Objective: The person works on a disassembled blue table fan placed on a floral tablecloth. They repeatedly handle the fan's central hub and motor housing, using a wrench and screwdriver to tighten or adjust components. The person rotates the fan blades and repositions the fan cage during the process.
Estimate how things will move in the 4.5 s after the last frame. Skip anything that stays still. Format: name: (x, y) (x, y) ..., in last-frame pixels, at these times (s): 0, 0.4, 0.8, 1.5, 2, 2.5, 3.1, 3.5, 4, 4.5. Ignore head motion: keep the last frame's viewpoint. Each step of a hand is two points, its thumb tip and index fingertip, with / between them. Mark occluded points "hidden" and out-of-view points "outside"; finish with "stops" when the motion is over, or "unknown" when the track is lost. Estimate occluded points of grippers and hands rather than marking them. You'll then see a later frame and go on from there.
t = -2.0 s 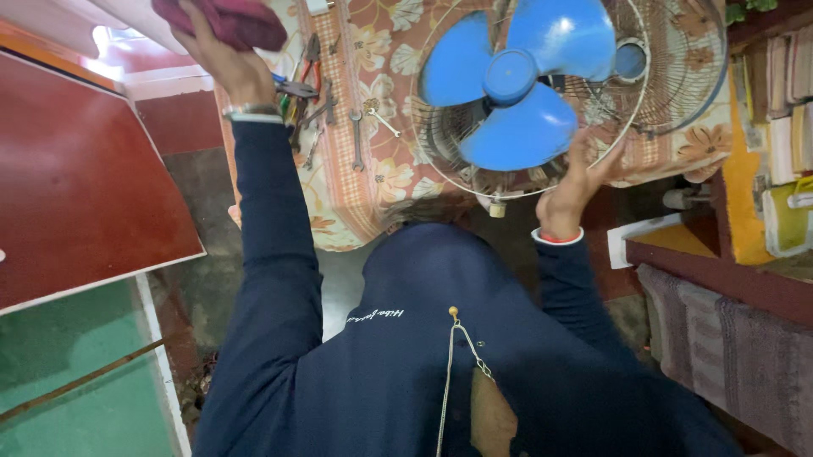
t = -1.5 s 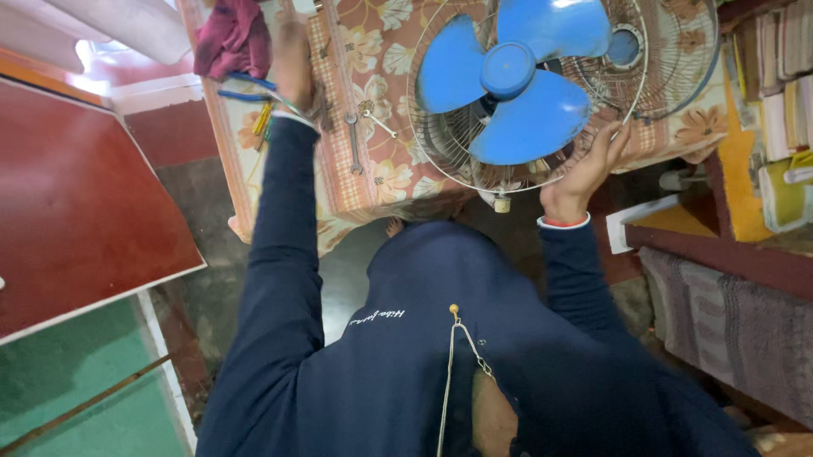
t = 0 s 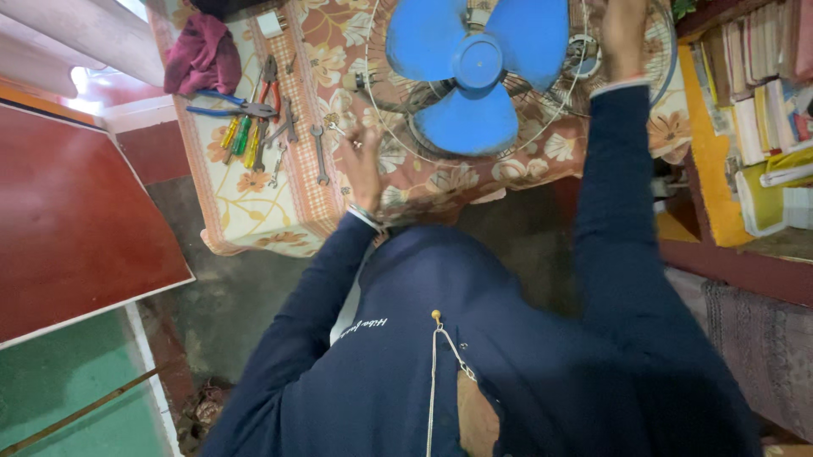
table fan with blue blades: hidden (470, 53) (468, 29) (467, 27) (462, 55) (415, 70) (433, 87) (430, 94) (378, 124) (378, 124)
left hand: (371, 134)/(364, 124) (329, 77)/(351, 70) (313, 74)/(337, 88) (298, 62)/(327, 79) (330, 105)/(351, 109) (286, 99)/(316, 99) (294, 61)/(317, 63) (288, 93)/(301, 76) (260, 197)/(263, 184) (342, 216)/(350, 196)

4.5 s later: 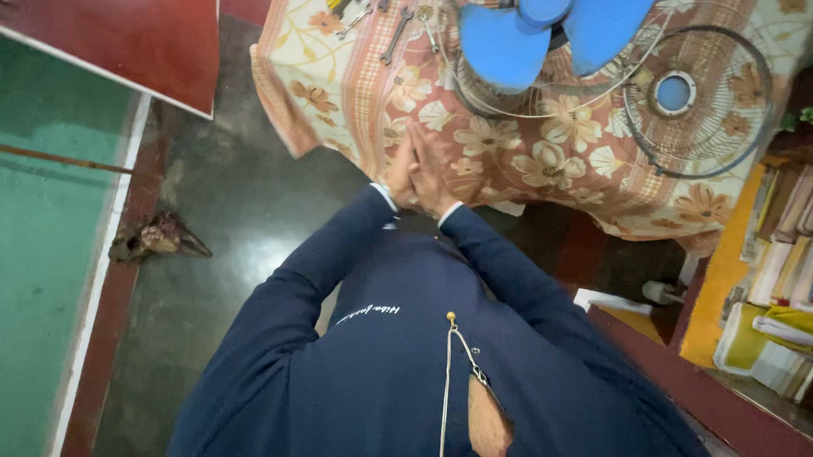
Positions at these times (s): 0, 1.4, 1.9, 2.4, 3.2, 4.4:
table fan with blue blades: (544, 10) (544, 10) (544, 10) (544, 10) outside outside
small shiny wrench: (429, 34) (419, 57) (404, 37) (449, 42) (566, 54) (573, 16)
left hand: (404, 132)/(419, 124) (425, 80)/(428, 76) (400, 51)/(397, 35) (458, 35)/(444, 18) (551, 61)/(545, 48) (569, 26)/(565, 16)
right hand: (420, 164)/(422, 126) (442, 165)/(445, 158) (434, 152)/(440, 145) (541, 93)/(580, 89) (534, 77)/(575, 61) (530, 76)/(573, 61)

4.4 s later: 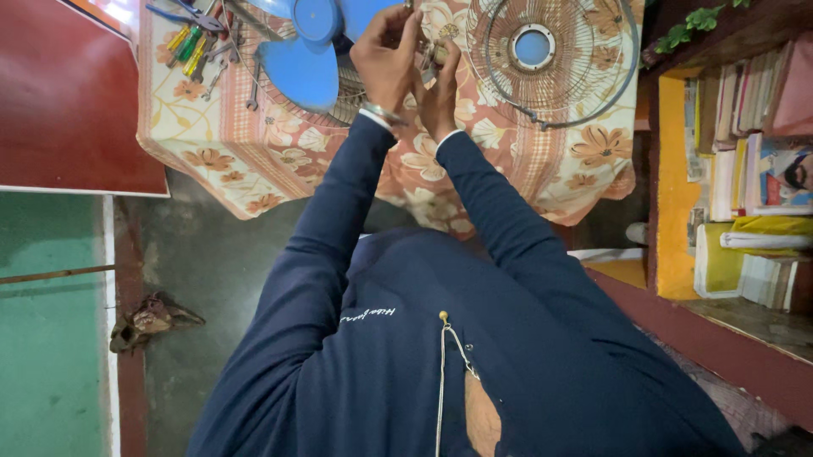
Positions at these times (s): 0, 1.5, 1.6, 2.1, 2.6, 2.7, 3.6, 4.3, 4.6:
table fan with blue blades: (316, 18) (328, 26) (329, 24) (329, 15) outside (320, 1) (331, 17) (341, 20) (339, 23)
small shiny wrench: (410, 10) (424, 52) (425, 53) (425, 50) (434, 49) (436, 52) (439, 25) (438, 27) hidden
left hand: (416, 15)/(410, 7) (430, 58)/(419, 58) (429, 65)/(420, 67) (429, 52)/(416, 61) (439, 58)/(425, 67) (439, 58)/(425, 67) (447, 27)/(435, 26) (442, 32)/(429, 33) (451, 56)/(439, 52)
right hand: (409, 65)/(442, 39) (422, 60)/(449, 37) (424, 59)/(451, 36) (423, 62)/(452, 36) (434, 54)/(458, 29) (434, 55)/(458, 31) (426, 71)/(458, 45) (426, 77)/(459, 45) (428, 74)/(447, 46)

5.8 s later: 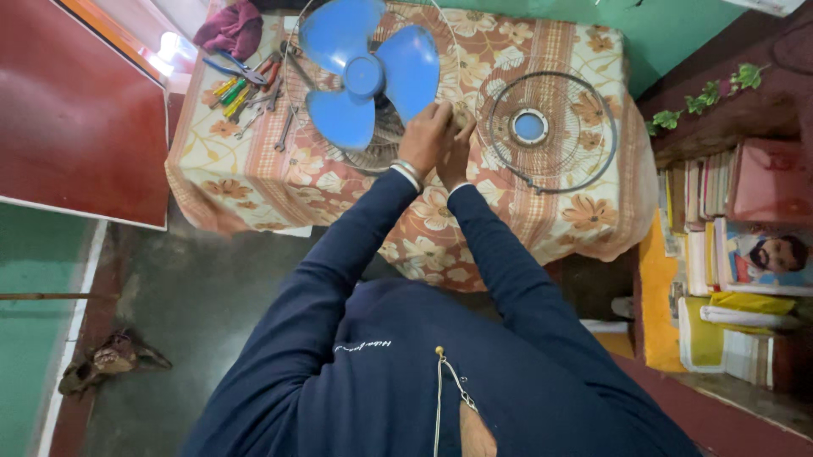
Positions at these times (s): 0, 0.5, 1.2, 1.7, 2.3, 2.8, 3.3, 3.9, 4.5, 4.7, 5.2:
table fan with blue blades: (363, 75) (383, 71) (438, 83) (438, 84) (447, 88) (445, 85) (443, 84) (441, 82) (439, 90) (430, 85) (414, 80)
small shiny wrench: hidden hidden hidden hidden (341, 54) (327, 56) hidden hidden hidden hidden (310, 49)
left hand: (456, 119)/(449, 109) (395, 56)/(388, 62) (331, 43)/(324, 48) (339, 58)/(333, 39) (367, 74)/(363, 73) (361, 71)/(355, 55) (361, 77)/(352, 49) (352, 96)/(340, 71) (352, 100)/(337, 66) (348, 89)/(338, 62) (335, 63)/(334, 62)
right hand: (434, 126)/(456, 107) (478, 101)/(502, 91) (378, 55)/(381, 43) (340, 94)/(351, 69) (361, 79)/(367, 56) (359, 77)/(368, 56) (348, 77)/(377, 42) (491, 114)/(519, 116) (500, 129)/(529, 135) (483, 130)/(516, 143) (454, 147)/(490, 167)

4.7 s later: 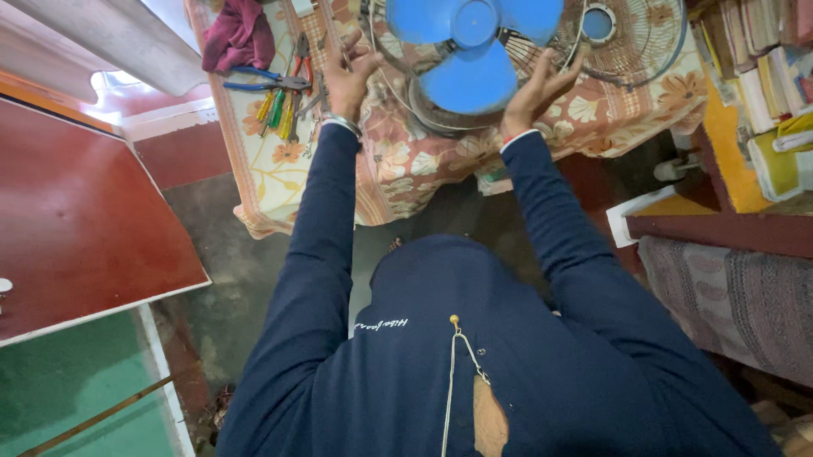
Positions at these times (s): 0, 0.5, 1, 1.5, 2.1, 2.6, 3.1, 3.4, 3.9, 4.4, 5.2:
table fan with blue blades: (474, 23) (450, 23) (438, 27) (433, 26) (426, 30) (462, 25) (445, 36) (435, 43) (434, 35) (414, 22) (415, 29)
small shiny wrench: hidden (329, 31) (325, 17) (400, 58) (505, 116) hidden hidden hidden (324, 147) stops
dark steel wrench: (321, 91) (321, 91) (321, 91) (321, 91) (321, 91) (321, 91) (321, 91) (321, 91) (404, 97) (502, 104) (517, 97)
left hand: (380, 60)/(358, 33) (356, 35)/(352, 35) (351, 21)/(344, 20) (329, 38)/(330, 41) (503, 97)/(504, 88) (357, 128)/(358, 115) (324, 128)/(307, 116) (319, 120)/(302, 118) (359, 154)/(362, 156) (476, 119)/(463, 127) (489, 109)/(477, 114)
right hand: (554, 54)/(586, 54) (515, 84)/(557, 91) (490, 100)/(524, 100) (489, 98)/(529, 95) (503, 97)/(526, 82) (524, 105)/(559, 97) (510, 104)/(544, 96) (506, 106)/(521, 92) (507, 107)/(513, 99) (490, 98)/(496, 86) (490, 97)/(497, 85)

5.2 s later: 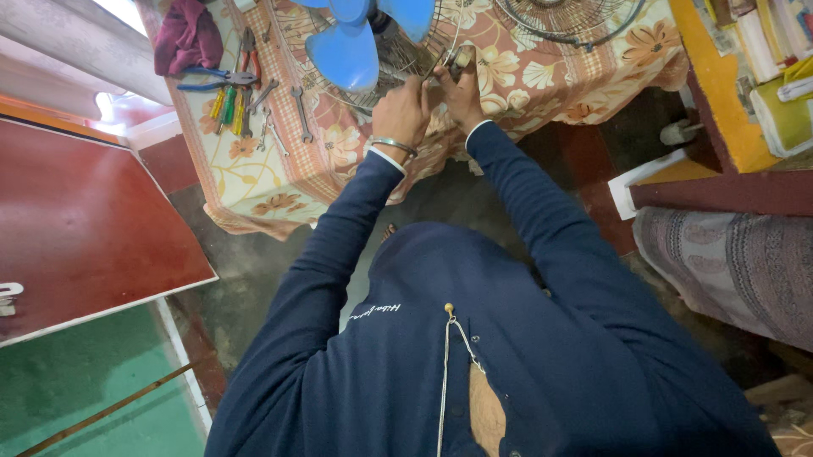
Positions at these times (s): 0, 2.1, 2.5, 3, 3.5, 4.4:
dark steel wrench: (436, 66) (444, 43) (445, 54) (422, 63) (429, 65) (434, 66)
left hand: (426, 82)/(418, 90) (451, 20)/(443, 18) (448, 18)/(435, 15) (413, 85)/(411, 80) (420, 85)/(418, 78) (424, 85)/(420, 72)
right hand: (436, 71)/(448, 57) (471, 68)/(456, 60) (473, 70)/(457, 57) (465, 67)/(459, 58) (466, 61)/(457, 52) (471, 59)/(457, 51)

